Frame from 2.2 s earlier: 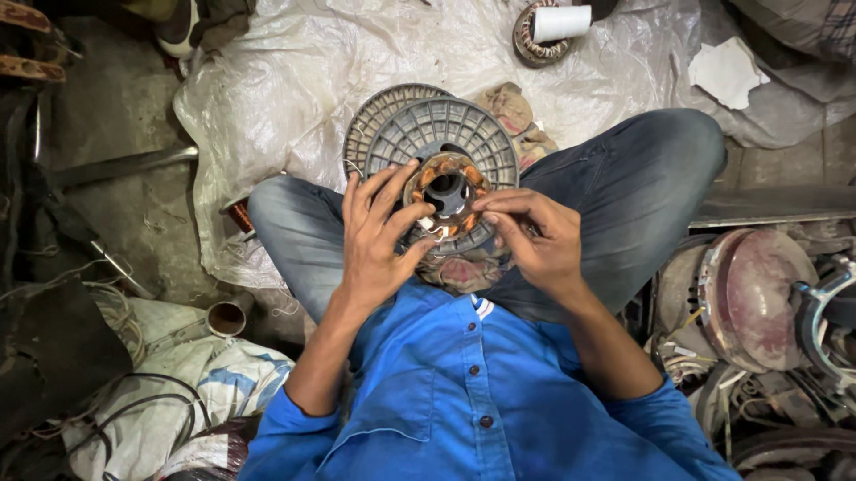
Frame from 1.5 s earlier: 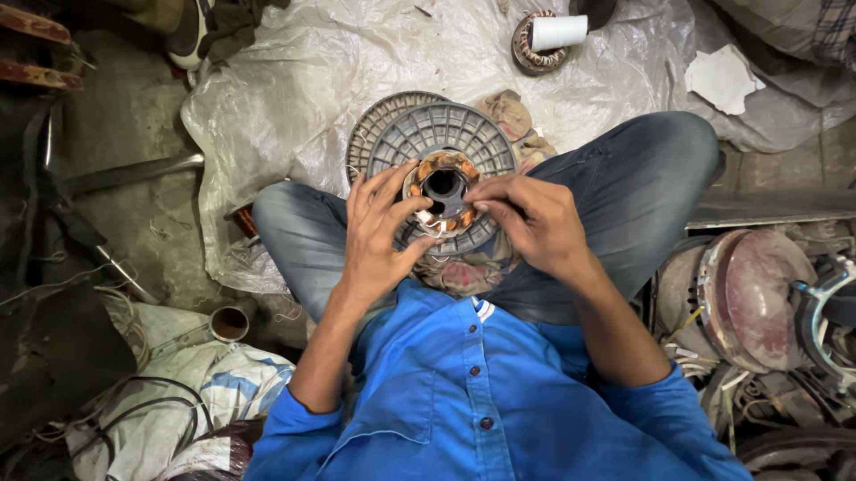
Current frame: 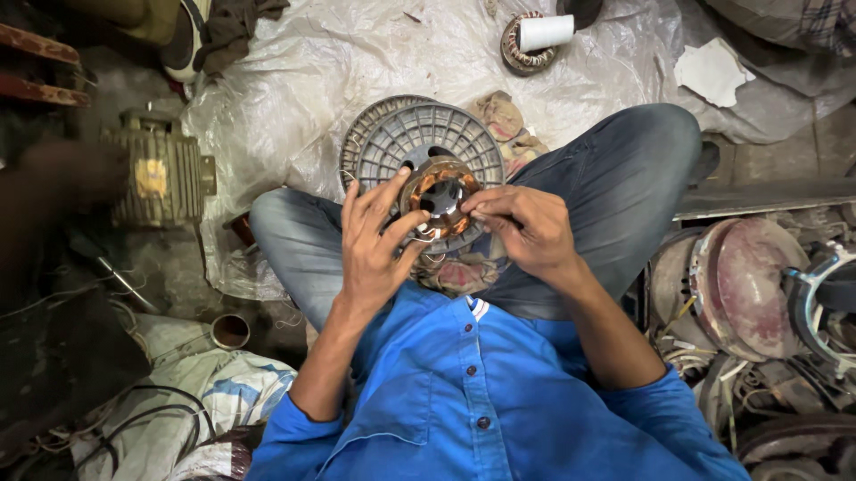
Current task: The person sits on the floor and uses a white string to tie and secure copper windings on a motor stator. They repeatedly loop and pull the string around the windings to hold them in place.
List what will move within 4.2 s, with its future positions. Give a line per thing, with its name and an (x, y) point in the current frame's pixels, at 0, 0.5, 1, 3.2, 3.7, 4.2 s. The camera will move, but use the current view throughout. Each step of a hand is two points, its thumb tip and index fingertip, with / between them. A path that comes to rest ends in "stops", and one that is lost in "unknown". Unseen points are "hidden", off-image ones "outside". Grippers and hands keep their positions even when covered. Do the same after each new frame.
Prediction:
white string: (428, 235) (427, 235) (428, 233) (576, 217) (555, 234) (548, 233)
left hand: (426, 242)/(423, 214) (427, 241)/(423, 215) (427, 243)/(423, 216) (401, 316)/(425, 319) (402, 291)/(439, 301) (408, 216)/(413, 196)

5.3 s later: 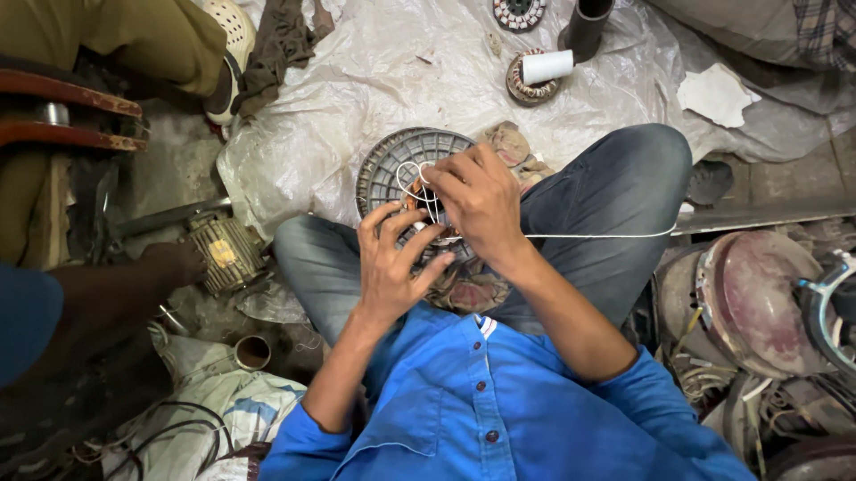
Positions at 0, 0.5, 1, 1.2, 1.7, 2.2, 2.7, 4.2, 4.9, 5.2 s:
white string: (548, 237) (479, 253) (567, 247) (593, 247) (580, 255) (582, 251) (588, 248) (541, 248) (432, 259) (429, 254)
left hand: (445, 251)/(439, 228) (441, 248)/(437, 226) (441, 246)/(437, 225) (443, 248)/(441, 226) (441, 252)/(437, 231) (435, 247)/(439, 228) (453, 306)/(458, 284) (476, 323)/(472, 321) (442, 326)/(435, 292) (438, 294)/(438, 279)
right hand: (433, 183)/(428, 170) (487, 263)/(493, 254) (608, 214)/(645, 188) (454, 276)/(465, 255) (459, 283)/(458, 287) (436, 292)/(442, 294) (470, 332)/(473, 318) (521, 316)/(519, 232) (471, 287)/(461, 265) (476, 284)/(473, 267)

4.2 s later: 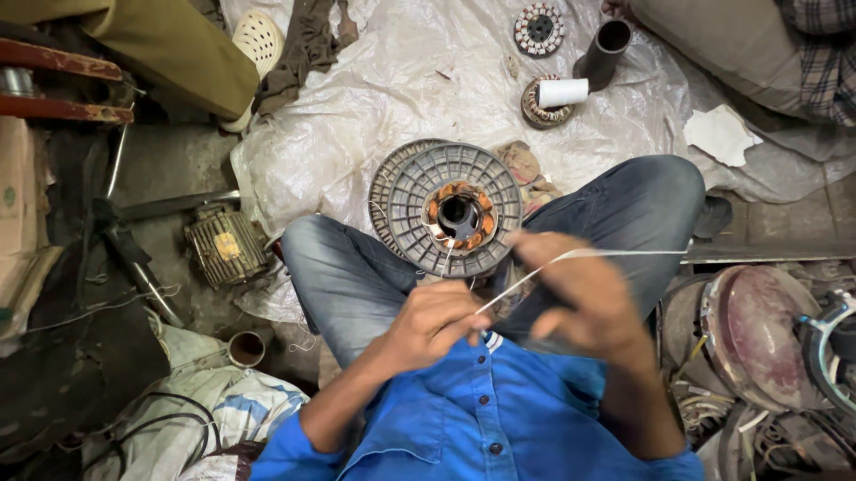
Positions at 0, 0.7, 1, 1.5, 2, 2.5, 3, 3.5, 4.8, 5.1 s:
white string: (555, 259) (450, 262) (445, 257) (446, 256) (437, 245) (440, 243) (441, 243) (440, 242) (433, 241) (433, 257)
left hand: (484, 329)/(480, 327) (457, 329)/(455, 294) (451, 298)/(453, 282) (449, 281)/(445, 272) (449, 261)/(428, 204) (447, 259)/(435, 217) (449, 260)/(435, 213) (443, 260)/(436, 246) (446, 269)/(448, 255) (477, 313)/(473, 302)
right hand: (534, 324)/(537, 242) (484, 293)/(476, 271) (488, 290)/(487, 273) (467, 280)/(468, 266) (495, 224)/(499, 219) (484, 217)/(487, 214) (465, 225)/(466, 215) (469, 229)/(464, 218) (469, 227)/(459, 215) (485, 232)/(487, 213)

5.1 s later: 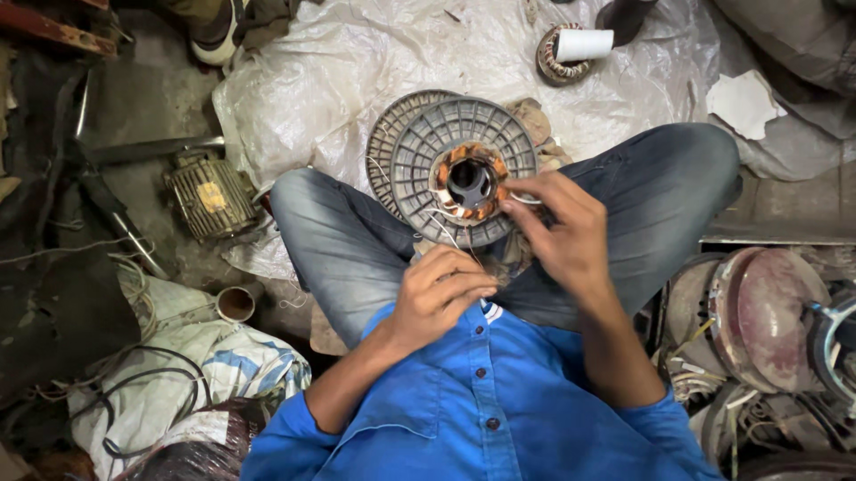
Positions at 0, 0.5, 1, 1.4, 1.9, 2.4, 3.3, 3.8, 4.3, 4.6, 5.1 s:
copper-wound motor stator: (469, 182) (473, 179) (473, 179) (473, 179) (473, 179) (473, 179) (473, 179) (486, 188) (481, 185) (477, 183) (481, 190)
white string: (448, 230) (475, 268) (463, 279) (574, 215) (564, 191) (589, 187) (615, 193) (611, 201) (604, 196) (602, 192) (616, 215)
left hand: (491, 292)/(488, 280) (485, 312)/(503, 299) (469, 358)/(485, 355) (456, 304)/(460, 310) (469, 288)/(463, 296) (458, 283)/(455, 284) (475, 262)/(485, 257) (468, 224)/(469, 197) (489, 227)/(472, 211) (488, 219)/(475, 204) (488, 227)/(484, 211)
right hand: (506, 206)/(511, 185) (531, 315)/(519, 310) (488, 256)/(479, 253) (712, 242)/(739, 206) (495, 235)/(499, 224) (506, 235)/(522, 203) (496, 266)/(490, 238) (504, 233)/(507, 227) (484, 211)/(498, 200) (483, 198)/(495, 183) (510, 234)/(525, 194)

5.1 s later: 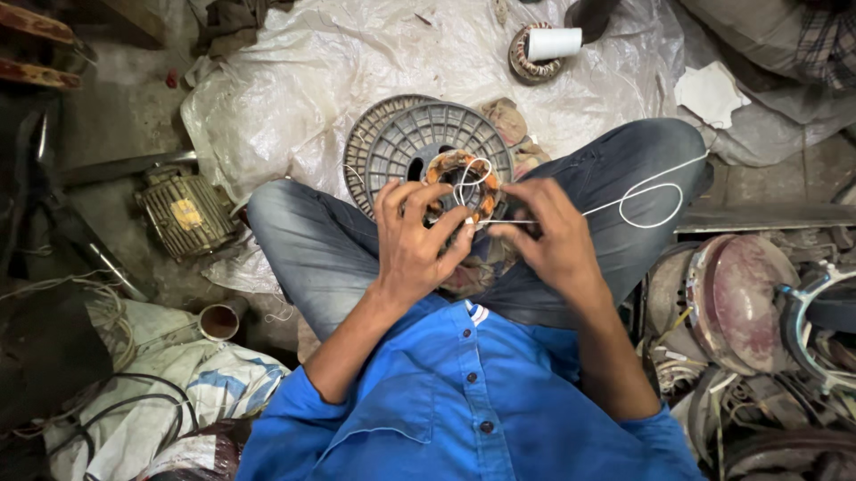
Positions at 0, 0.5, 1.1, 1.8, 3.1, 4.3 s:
white string: (595, 208) (596, 250) (617, 211) (607, 200) stops
left hand: (469, 227)/(464, 211) (468, 225)/(465, 209) (216, 227)/(195, 228) (202, 241)/(197, 233) (148, 243)/(196, 222) (145, 214)/(150, 211)
right hand: (491, 232)/(504, 192) (671, 214)/(710, 183) (484, 224)/(493, 217) (481, 221)/(488, 213) (488, 220)/(493, 212) (486, 234)/(488, 227)

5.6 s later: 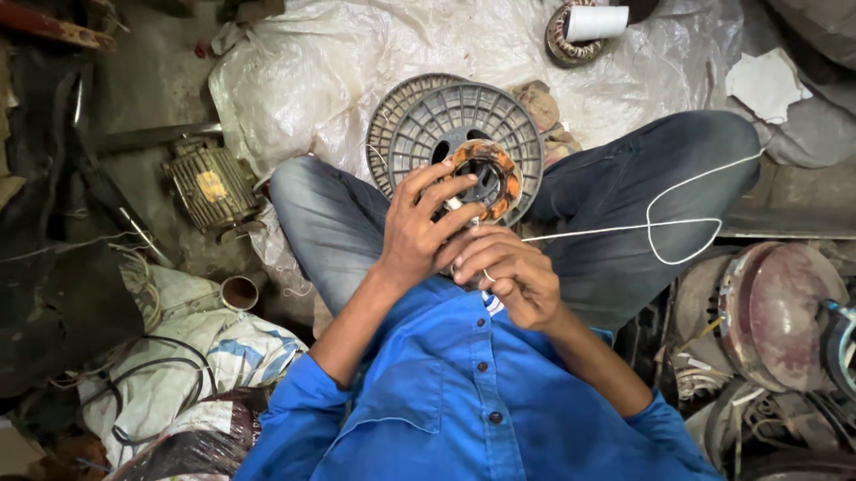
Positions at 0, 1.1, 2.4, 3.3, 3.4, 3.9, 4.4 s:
white string: (642, 226) (651, 229) (600, 248) (534, 245) (541, 262) (506, 243) (535, 279)
left hand: (475, 231)/(478, 205) (482, 272)/(493, 262) (503, 301)/(510, 259) (525, 310)/(525, 283) (524, 305)/(525, 300) (505, 277)/(497, 257) (531, 301)/(520, 294)
right hand: (492, 285)/(485, 281) (522, 263)/(530, 258) (756, 233)/(731, 199) (529, 299)/(517, 259) (534, 272)/(529, 242) (503, 330)/(488, 252) (579, 223)/(579, 206)

